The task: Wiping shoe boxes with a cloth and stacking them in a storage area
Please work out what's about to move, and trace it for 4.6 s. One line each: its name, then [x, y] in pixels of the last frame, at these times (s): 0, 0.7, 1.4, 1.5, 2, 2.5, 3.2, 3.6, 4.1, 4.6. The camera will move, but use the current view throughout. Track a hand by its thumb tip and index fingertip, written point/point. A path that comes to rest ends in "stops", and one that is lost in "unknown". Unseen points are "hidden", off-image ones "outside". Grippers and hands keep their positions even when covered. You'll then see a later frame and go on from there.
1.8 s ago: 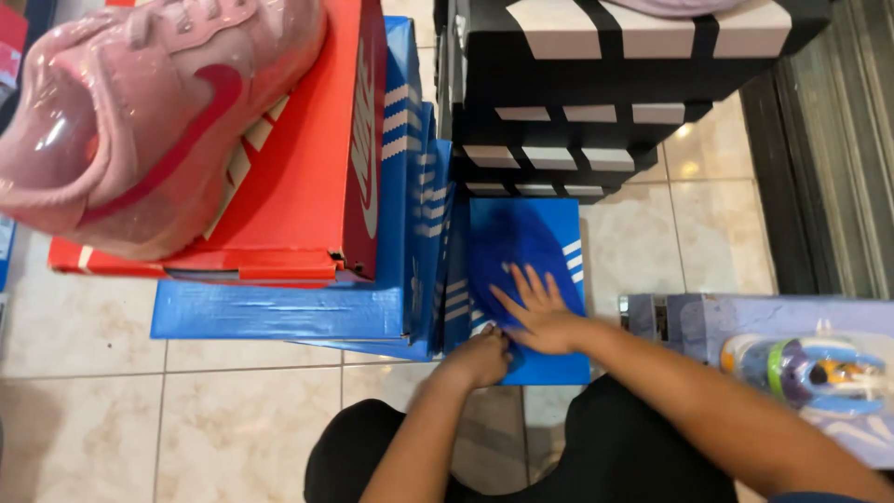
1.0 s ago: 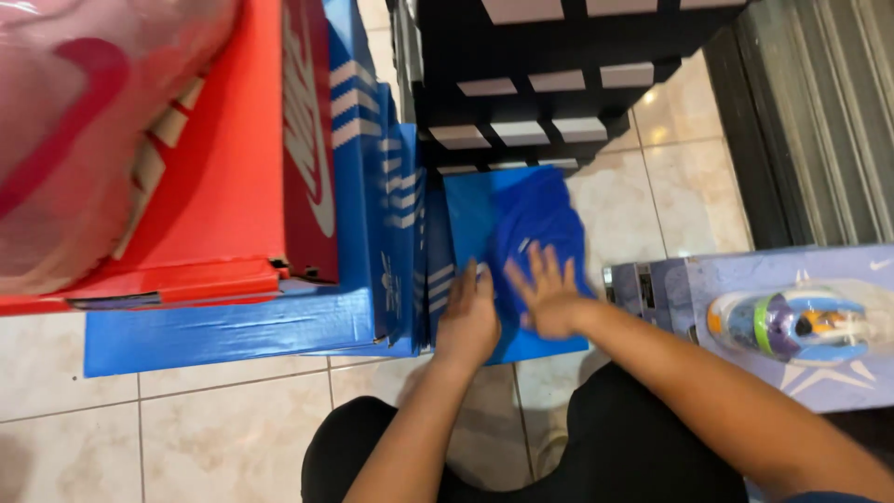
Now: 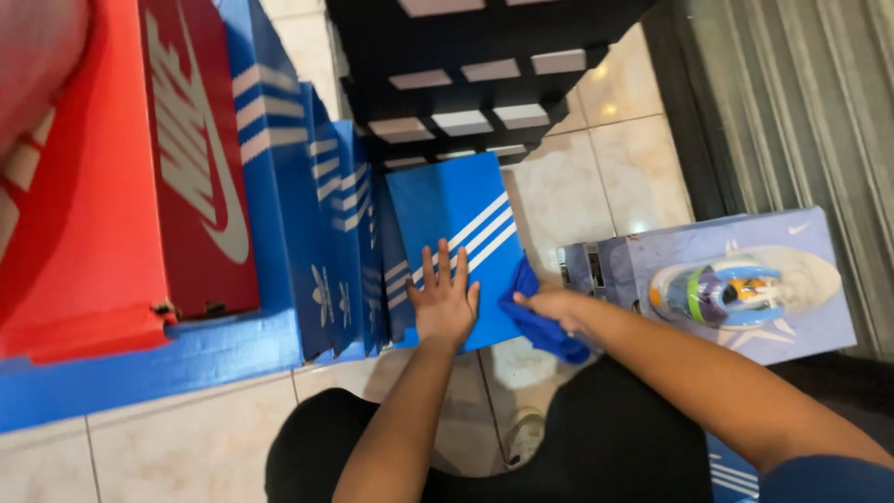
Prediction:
blue cleaning cloth: [538, 319] [515, 337] [517, 255] [507, 210] [496, 219] [502, 259] [526, 279] [547, 258] [566, 220] [565, 221]
blue Adidas shoe box: [458, 251] [458, 251] [458, 251] [458, 251] [458, 251] [459, 270] [477, 280] [490, 287] [502, 268] [496, 273]
left hand: [477, 281]/[463, 251] [475, 288]/[460, 256] [468, 298]/[459, 265] [466, 300]/[457, 265] [460, 300]/[453, 267] [418, 263]/[415, 263] [512, 288]/[508, 277] [516, 276]/[496, 263] [582, 252]/[538, 256] [558, 248]/[546, 221]
right hand: [503, 299]/[521, 293] [517, 312]/[511, 312] [515, 246]/[503, 244] [511, 199]/[498, 206] [492, 216]/[508, 215] [494, 261]/[509, 260] [597, 242]/[591, 215] [627, 211]/[593, 208] [591, 256]/[610, 218] [601, 233]/[599, 213]

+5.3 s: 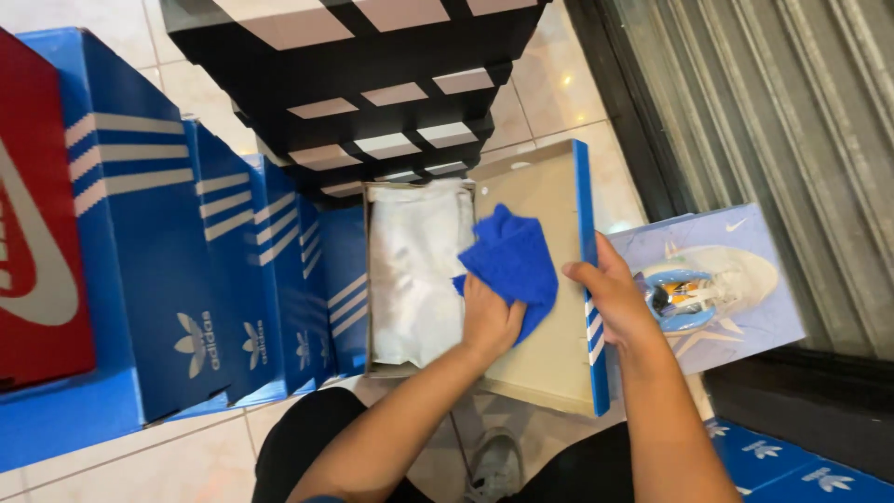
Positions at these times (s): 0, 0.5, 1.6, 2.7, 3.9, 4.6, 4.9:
blue cleaning cloth: [511, 263] [535, 294] [508, 223] [411, 292] [403, 334] hidden outside
blue Adidas shoe box: [468, 282] [462, 288] [458, 295] [426, 316] [490, 374] outside outside
left hand: [527, 298]/[515, 265] [564, 341]/[556, 300] [549, 268]/[535, 242] [414, 338]/[384, 313] [420, 343]/[381, 348] unknown
right hand: [566, 271]/[570, 229] [558, 266]/[556, 232] [546, 259]/[545, 223] [446, 309]/[477, 277] [538, 346]/[565, 367] outside outside

